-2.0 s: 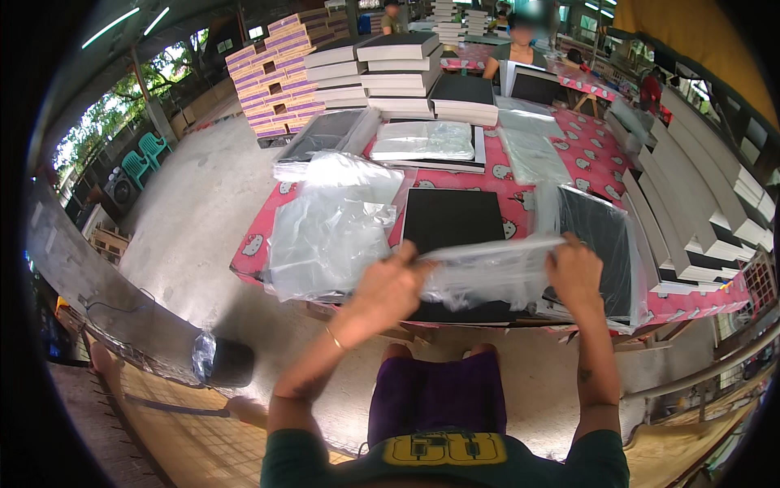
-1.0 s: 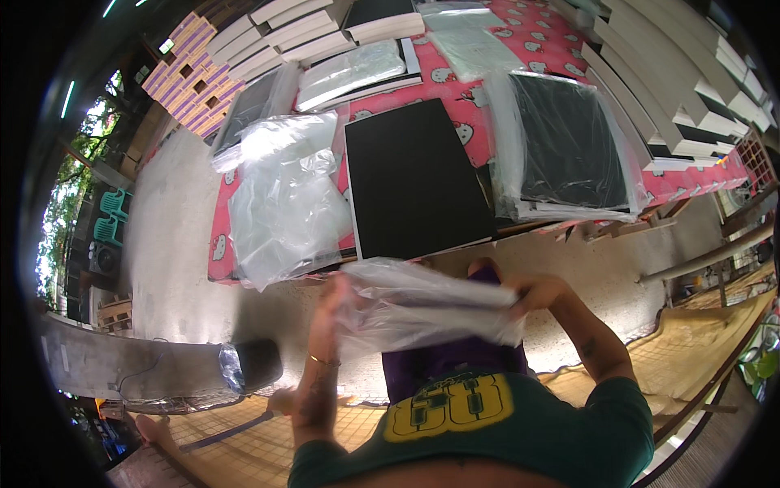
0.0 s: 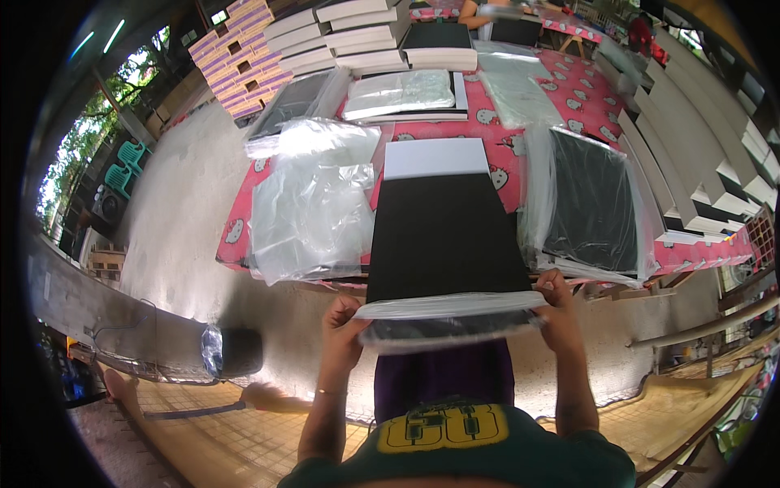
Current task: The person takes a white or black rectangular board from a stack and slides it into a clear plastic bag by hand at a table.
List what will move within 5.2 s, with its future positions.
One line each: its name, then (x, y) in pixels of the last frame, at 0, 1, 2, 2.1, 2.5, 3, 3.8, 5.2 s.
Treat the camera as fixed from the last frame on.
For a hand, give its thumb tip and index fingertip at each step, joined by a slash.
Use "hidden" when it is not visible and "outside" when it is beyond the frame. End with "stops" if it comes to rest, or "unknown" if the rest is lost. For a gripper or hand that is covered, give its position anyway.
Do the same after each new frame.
black and white board: (444, 250) (492, 161) (596, 202) stops
clear plastic bag: (451, 320) (490, 163) (591, 203) stops
clear plastic bag: hidden hidden hidden (315, 219) (421, 212) (426, 236) (426, 232) (429, 287)
left hand: (362, 317)/(360, 290) (430, 208)/(427, 198) (480, 221)/(476, 209) (421, 209)/(413, 196) (407, 186)/(408, 165) (400, 191)/(393, 186) (393, 215)/(387, 220) (351, 284)/(366, 280)
right hand: (535, 300)/(534, 284) (560, 201)/(556, 201) (657, 278)/(662, 280) (657, 280)/(660, 280) (417, 238)/(423, 211) (466, 211)/(469, 191) (495, 224)/(486, 244) (525, 280)/(527, 272)

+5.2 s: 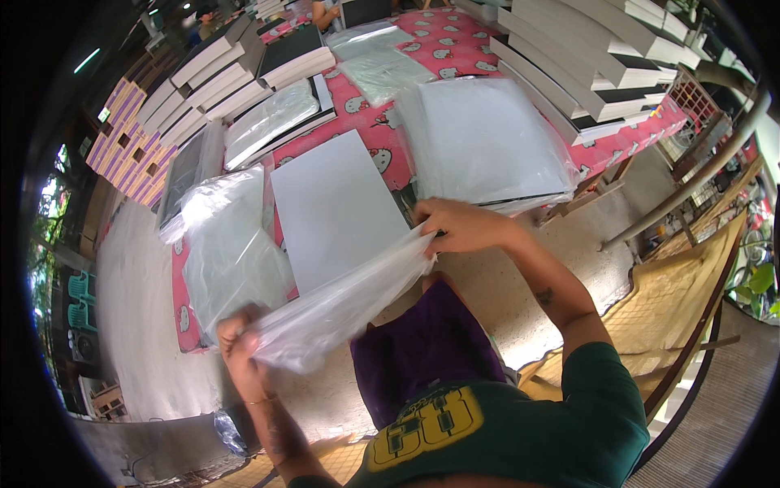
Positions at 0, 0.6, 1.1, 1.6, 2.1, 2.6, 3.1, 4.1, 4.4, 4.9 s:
black and white board: (339, 210) (339, 210) (339, 210) (339, 210) (337, 240) (259, 156) (258, 143) (280, 150) (293, 169) (452, 89)
clear plastic bag: (341, 301) (355, 309) (345, 341) (372, 317) (361, 312) (246, 167) (245, 154) (269, 158) (284, 173) (471, 84)
left hand: (260, 336)/(274, 325) (243, 297)/(257, 279) (299, 369)/(321, 347) (316, 344)/(316, 325) (312, 338)/(298, 314) (197, 261)/(197, 243) (202, 242)/(199, 222) (255, 244)/(253, 235) (293, 265)/(297, 265) (373, 162)/(378, 159)
right hand: (423, 254)/(428, 243) (439, 297)/(424, 304) (472, 304)/(449, 309) (455, 294)/(434, 284) (445, 261)/(436, 244) (377, 136)/(361, 127) (366, 107)/(352, 103) (368, 188)/(364, 179) (384, 189)/(379, 182) (526, 158)/(517, 167)

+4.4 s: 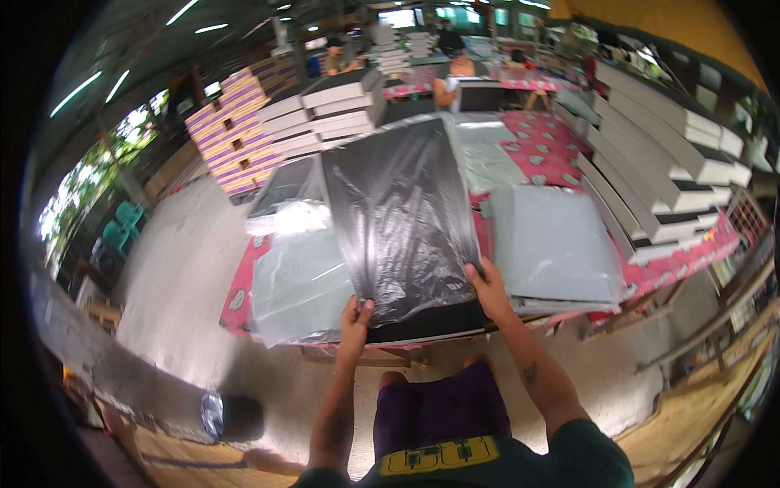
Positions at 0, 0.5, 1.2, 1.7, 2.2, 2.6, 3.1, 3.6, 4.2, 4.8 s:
black and white board: (402, 222) (537, 197) (553, 243) stops
clear plastic bag: (402, 222) (535, 194) (552, 241) stops
clear plastic bag: hidden hidden hidden hidden (296, 288) (309, 293) (342, 280) (384, 304) (468, 301) (417, 306)
clear plastic bag: hidden hidden hidden hidden hidden hidden hidden (367, 323) (228, 282) (307, 279)
left hand: (370, 299)/(372, 300) (470, 239)/(473, 238) (518, 281)/(515, 265) (522, 298)/(515, 281) (357, 310)/(353, 299) (315, 284)/(316, 284) (324, 279)/(324, 284) (378, 296)/(374, 297) (195, 294)/(202, 292) (404, 317)/(404, 320)
right hand: (469, 264)/(465, 257) (585, 265)/(577, 272) (605, 304)/(621, 299) (596, 302)/(608, 300) (602, 308)/(608, 302) (383, 337)/(377, 331) (407, 265)/(401, 262) (417, 304)/(411, 300) (546, 260)/(536, 257) (423, 323)/(425, 317)

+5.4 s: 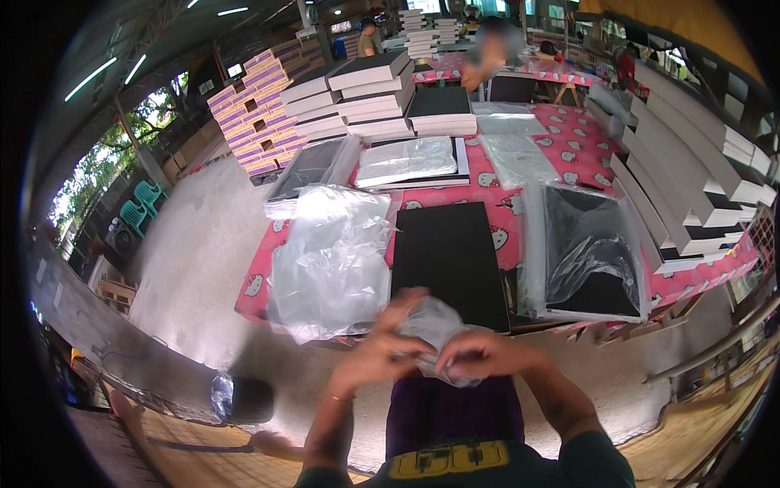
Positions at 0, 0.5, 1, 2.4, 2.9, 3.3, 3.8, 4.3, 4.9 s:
black and white board: (447, 262) (447, 262) (447, 262) (430, 254) (425, 211) (436, 218) (582, 195) (574, 237) (582, 247)
clear plastic bag: (436, 335) (434, 350) (481, 351) (429, 256) (426, 214) (435, 220) (582, 196) (572, 237) (578, 247)
left hand: (407, 343)/(420, 329) (383, 362)/(390, 345) (404, 370)/(411, 369) (331, 275)/(335, 256) (345, 267)/(354, 260) (382, 292)/(384, 302) (532, 237)/(534, 235) (539, 281)/(539, 276) (359, 267)/(357, 260)
right hand: (461, 362)/(446, 355) (525, 325)/(519, 320) (547, 305)/(532, 309) (533, 255)/(526, 238) (524, 247)/(512, 244) (502, 284)/(506, 277) (635, 236)/(638, 229) (584, 262)/(597, 241) (470, 293)/(463, 281)

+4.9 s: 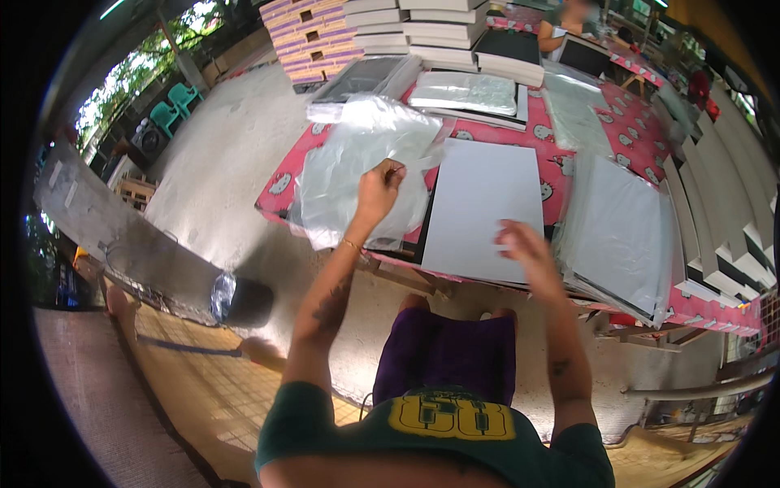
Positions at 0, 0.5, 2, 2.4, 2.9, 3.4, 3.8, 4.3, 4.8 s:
black and white board: (484, 207) (484, 207) (484, 207) (484, 207) (484, 207) (484, 207) (484, 207) (499, 212) (507, 226)
clear plastic bag: (372, 183) (497, 173) (497, 273) (483, 289) (471, 269) (515, 309) (482, 314) (482, 288) (541, 227)
left hand: (402, 179)/(402, 172) (460, 170)/(459, 167) (437, 255)/(446, 251) (406, 259)/(431, 254) (399, 234)/(418, 238) (402, 292)/(416, 295) (388, 297)/(403, 289) (413, 273)/(415, 259) (353, 204)/(362, 170)
right hand: (513, 234)/(507, 221) (507, 188)/(501, 193) (571, 276)/(558, 270) (550, 288)/(536, 286) (551, 290)/(534, 287) (581, 289)/(565, 291) (541, 329)/(529, 308) (527, 300)/(538, 279) (618, 256)/(602, 213)

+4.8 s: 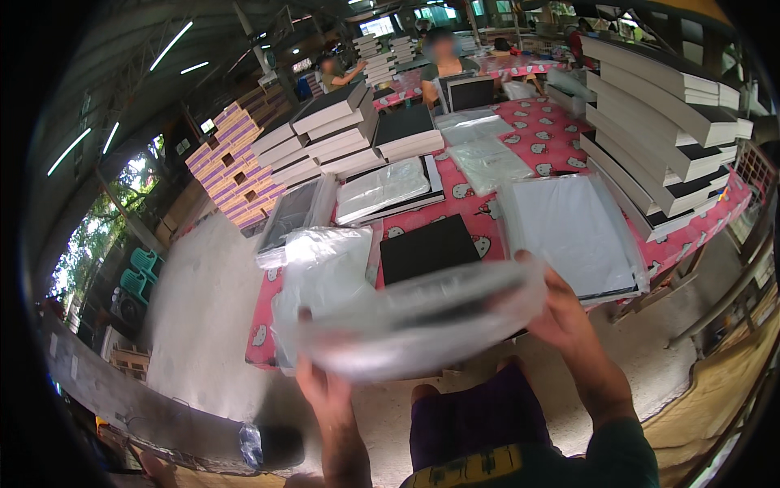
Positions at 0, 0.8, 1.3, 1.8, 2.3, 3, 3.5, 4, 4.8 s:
black and white board: (420, 320) (403, 220) (401, 244) (408, 175) (563, 204) (555, 242) stops
clear plastic bag: (420, 323) (404, 224) (399, 250) (404, 181) (560, 208) (550, 247) stops
clear plastic bag: hidden hidden hidden (315, 319) (315, 319) (328, 314) (411, 322) (481, 318) (435, 341)
clear plastic bag: hidden hidden hidden hidden hidden hidden (392, 330) (277, 299) (310, 307)
left hand: (310, 345)/(307, 314) (365, 309)/(368, 304) (373, 306)/(373, 298) (407, 277)/(404, 264) (372, 327)/(368, 325) (315, 291)/(318, 294) (363, 316)/(361, 318) (300, 336)/(301, 330) (396, 353)/(400, 344)
right hand: (543, 282)/(513, 253) (498, 262)/(494, 259) (483, 271)/(483, 256) (520, 255)/(510, 247) (604, 248)/(598, 240) (472, 329)/(455, 327) (460, 302)/(456, 304) (542, 258)/(534, 256) (479, 335)/(460, 304)

